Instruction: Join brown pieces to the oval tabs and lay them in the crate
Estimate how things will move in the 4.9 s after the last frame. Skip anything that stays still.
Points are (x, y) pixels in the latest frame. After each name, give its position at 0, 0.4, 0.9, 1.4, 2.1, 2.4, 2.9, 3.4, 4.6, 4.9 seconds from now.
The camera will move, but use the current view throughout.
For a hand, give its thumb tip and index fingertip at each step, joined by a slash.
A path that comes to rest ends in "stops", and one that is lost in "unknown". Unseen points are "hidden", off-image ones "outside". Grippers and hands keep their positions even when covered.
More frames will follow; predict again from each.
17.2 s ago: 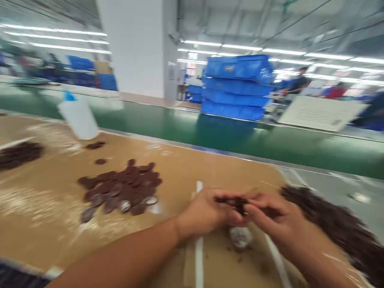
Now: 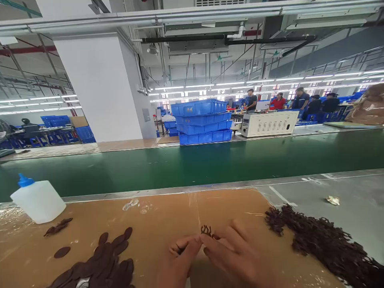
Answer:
brown oval tab: hidden hidden (192, 240) (203, 252) (195, 238) (199, 239) (198, 238) (198, 239) (220, 273) (218, 269)
small brown pronged piece: (206, 231) (211, 233) (226, 224) (225, 240) outside outside outside outside (223, 269) (220, 272)
left hand: (201, 233)/(205, 252) (195, 233)/(205, 241) (194, 232)/(193, 237) (209, 246)/(199, 241) (202, 244)/(198, 226) (206, 248)/(200, 230) (206, 251)/(201, 231) (207, 251)/(200, 230) outside/(224, 259) (223, 285)/(219, 255)
right hand: (219, 244)/(205, 237) (224, 235)/(214, 229) (229, 225)/(227, 225) (227, 241)/(228, 241) outside outside outside outside (227, 273)/(228, 270) (228, 277)/(232, 282)

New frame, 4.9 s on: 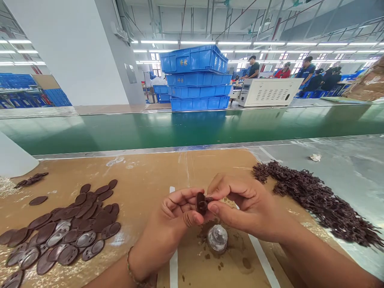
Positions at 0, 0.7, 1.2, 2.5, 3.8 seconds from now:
small brown pronged piece: (203, 205) (203, 203) (203, 201) (202, 199) (202, 196)
right hand: (211, 207)/(216, 211) (205, 205)/(214, 213) (206, 206)/(213, 207) (202, 200)/(210, 208) (203, 196)/(211, 208)

